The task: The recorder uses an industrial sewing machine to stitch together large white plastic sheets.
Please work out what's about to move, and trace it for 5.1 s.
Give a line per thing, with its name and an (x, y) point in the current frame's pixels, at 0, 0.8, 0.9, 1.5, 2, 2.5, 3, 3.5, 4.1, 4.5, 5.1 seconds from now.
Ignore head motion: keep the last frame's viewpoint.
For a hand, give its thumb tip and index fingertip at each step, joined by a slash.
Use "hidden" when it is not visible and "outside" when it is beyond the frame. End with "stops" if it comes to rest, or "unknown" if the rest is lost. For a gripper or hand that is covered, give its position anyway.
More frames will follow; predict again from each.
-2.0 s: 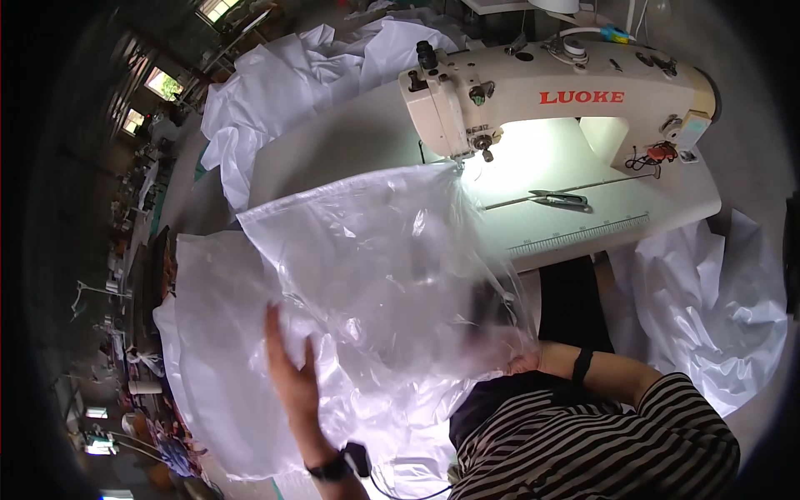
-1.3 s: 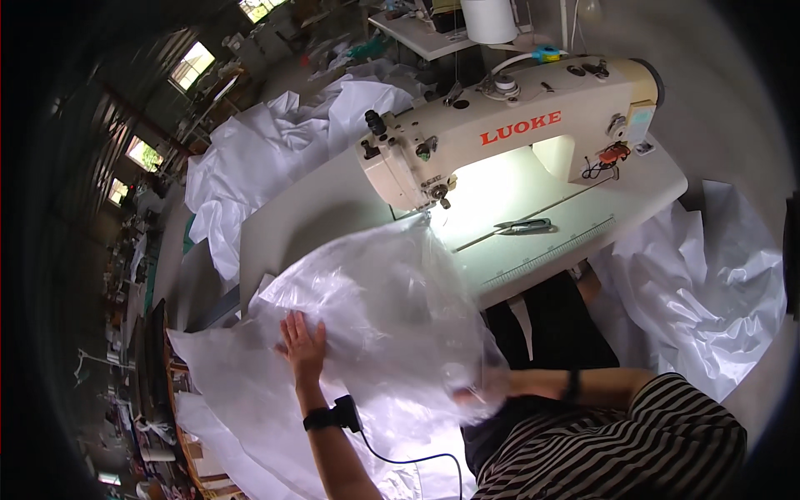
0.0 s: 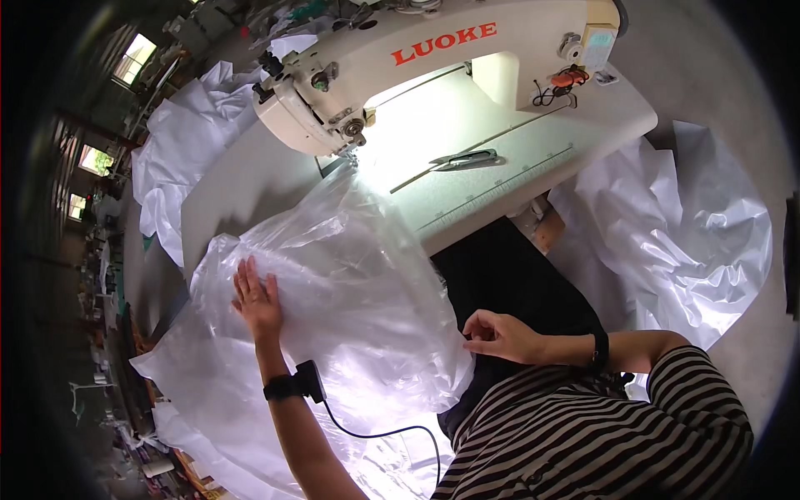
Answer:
large translucent white plastic sheet: (344, 306) (353, 314) (353, 313) (335, 313) (331, 312) (329, 320) (318, 326) (311, 295) (313, 271) (315, 290) (316, 295)
left hand: (269, 275)/(250, 257) (264, 276)/(248, 255) (257, 280)/(245, 260) (461, 352)/(456, 331) (503, 362)/(506, 350) (341, 266)/(326, 240) (334, 265)/(310, 241) (293, 211)/(276, 195) (267, 271)/(246, 248) (252, 304)/(236, 289) (426, 357)/(391, 335)
right hand: (465, 353)/(465, 342) (506, 360)/(493, 373) (510, 350)/(501, 350) (489, 318)/(487, 323) (481, 308)/(470, 271) (479, 324)/(454, 286) (453, 336)/(430, 302) (411, 265)/(393, 232) (442, 316)/(422, 296) (483, 373)/(476, 373) (488, 336)/(484, 321)

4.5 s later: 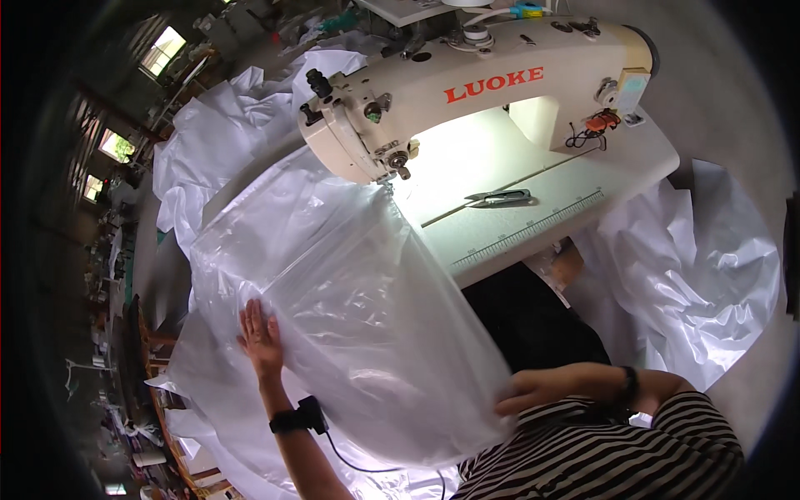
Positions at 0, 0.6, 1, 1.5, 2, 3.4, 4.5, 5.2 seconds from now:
large translucent white plastic sheet: (338, 312) (339, 319) (339, 331) (348, 329) (329, 323) (318, 289) (336, 322) (336, 326)
left hand: (270, 319)/(254, 303) (447, 386)/(415, 365) (514, 390)/(512, 391) (385, 393)/(344, 386) (376, 408)/(363, 412) (294, 333)/(272, 320) (488, 390)/(475, 366) (495, 383)/(491, 379)
right hand: (497, 403)/(490, 402) (504, 368)/(501, 353) (510, 365)/(499, 347) (521, 357)/(505, 319) (489, 378)/(465, 343) (432, 364)/(427, 360) (515, 407)/(522, 403) (510, 421)/(519, 411)

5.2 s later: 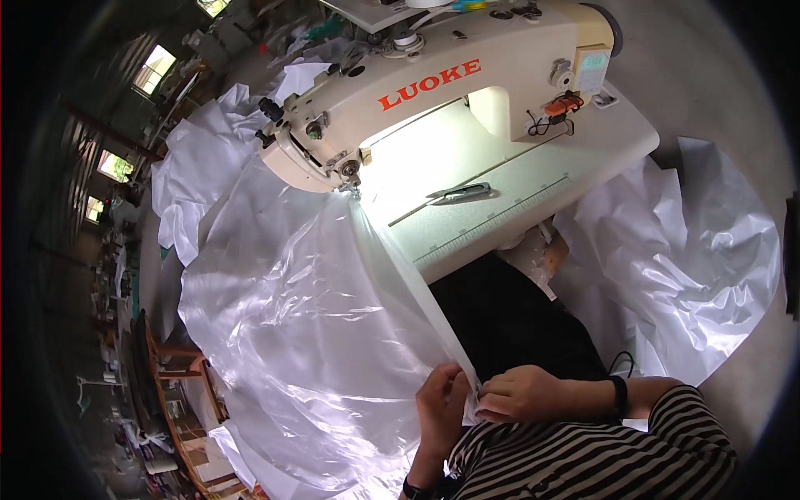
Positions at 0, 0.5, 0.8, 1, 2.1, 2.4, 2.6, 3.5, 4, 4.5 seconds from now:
large translucent white plastic sheet: (312, 325) (311, 314) (304, 315) (302, 323) (324, 305) (319, 315) (310, 311) (272, 285) (268, 287) (262, 291)
left hand: (467, 377)/(463, 373) (468, 384)/(468, 375) (481, 384)/(484, 365) (462, 399)/(461, 381) (395, 399)/(383, 392) (326, 431)/(318, 430) (272, 421)/(259, 420) (249, 320)/(254, 333) (235, 296)/(240, 307) (246, 323)/(250, 333)
right hand: (483, 415)/(491, 405) (448, 354)/(438, 344) (469, 344)/(457, 301) (488, 350)/(468, 315) (501, 345)/(492, 314) (485, 380)/(467, 337) (466, 388)/(440, 347) (406, 267)/(390, 238) (383, 256)/(367, 225) (346, 264)/(330, 238)

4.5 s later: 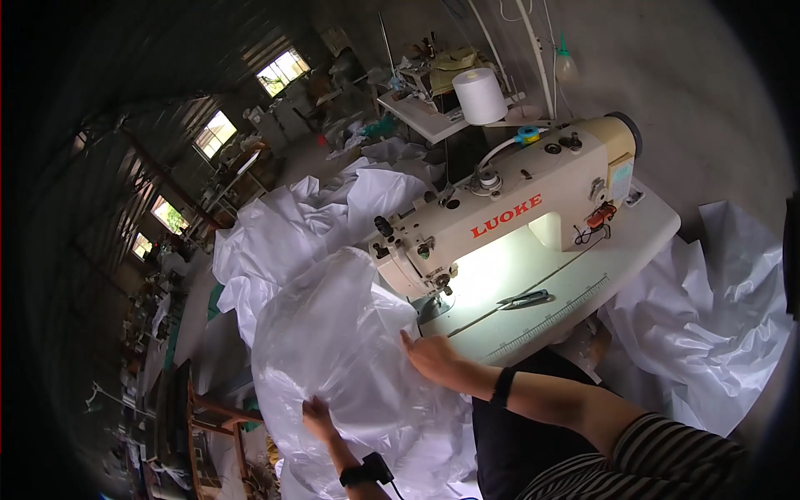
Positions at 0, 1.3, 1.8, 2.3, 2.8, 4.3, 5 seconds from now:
metal thread snips: (525, 299) (524, 283) (533, 285) (510, 356) (545, 359) (548, 295) (548, 282)
white sewing thread: hidden hidden (435, 307) (470, 386) (517, 367) (426, 310) (431, 304)
left hand: (315, 395)/(316, 404) (374, 383)/(366, 371) (433, 315)/(433, 319) (485, 401)/(484, 402) (504, 374)/(508, 369) (430, 311)/(427, 316) (433, 308)/(429, 306)
right hand: (423, 354)/(410, 331) (516, 294)/(528, 287) (524, 290)/(531, 290) (493, 369)/(477, 378) (533, 376)/(542, 363) (544, 305)/(545, 291) (462, 302)/(455, 287)

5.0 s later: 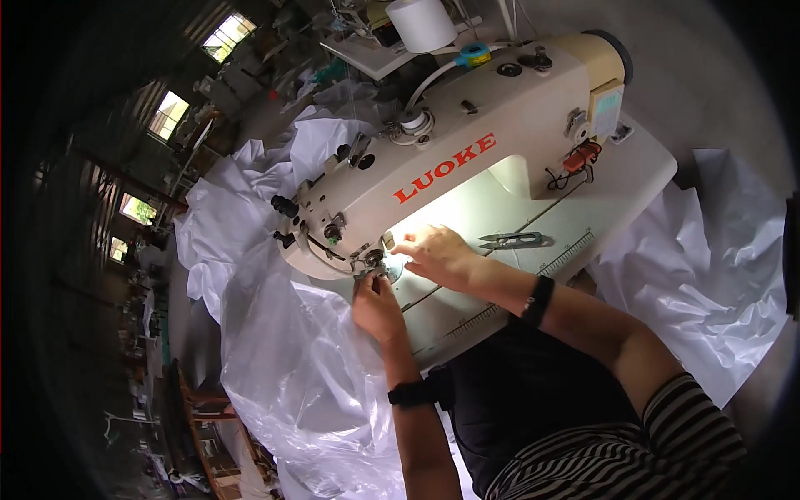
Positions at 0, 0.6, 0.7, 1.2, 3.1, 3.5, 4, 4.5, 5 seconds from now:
white sewing thread: (379, 272) (399, 275) (413, 285) (384, 304) (374, 274) (367, 282) stops
left hand: (381, 278)/(377, 275) (389, 286)/(386, 276) (408, 293)/(407, 285) (392, 306)/(392, 309) (379, 278)/(376, 276) (379, 283)/(373, 280) (373, 276)/(369, 278) stops
right hand: (411, 270)/(401, 253) (410, 276)/(412, 272) (418, 284)/(422, 279) (474, 264)/(475, 249) (608, 33)/(603, 25) (532, 232)/(518, 220) (496, 253)/(487, 246) stops

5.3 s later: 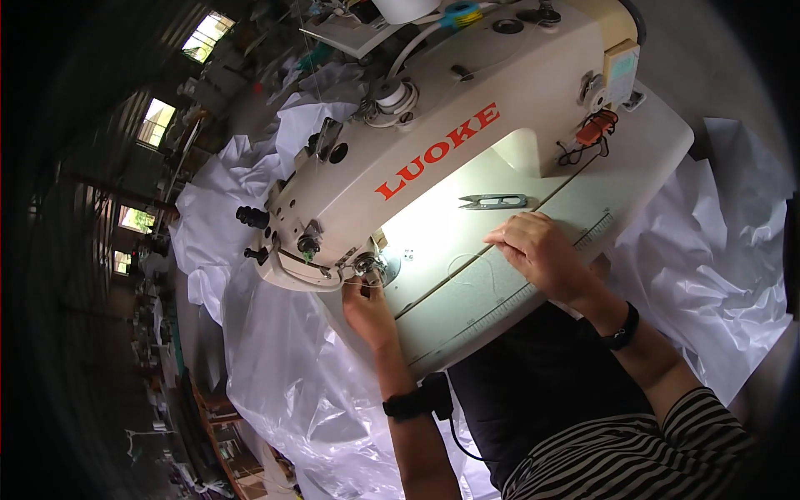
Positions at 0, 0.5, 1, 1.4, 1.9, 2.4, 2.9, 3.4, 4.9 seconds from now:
sewing machine handwheel: (635, 19) (635, 19) (635, 19) (635, 19) (635, 19) (635, 19) (635, 19) (627, 7) (619, 8)
white sewing thread: (362, 280) (366, 276) (374, 270) (377, 265) (377, 264) (375, 267) (379, 263) (372, 268) (369, 266)
right hand: (502, 248)/(493, 241) (502, 246)/(493, 240) (415, 256)/(410, 251) (398, 259)/(398, 254) (399, 258)/(400, 255) (397, 260)/(397, 256) (398, 256)/(397, 252) outside (407, 239)/(411, 236)

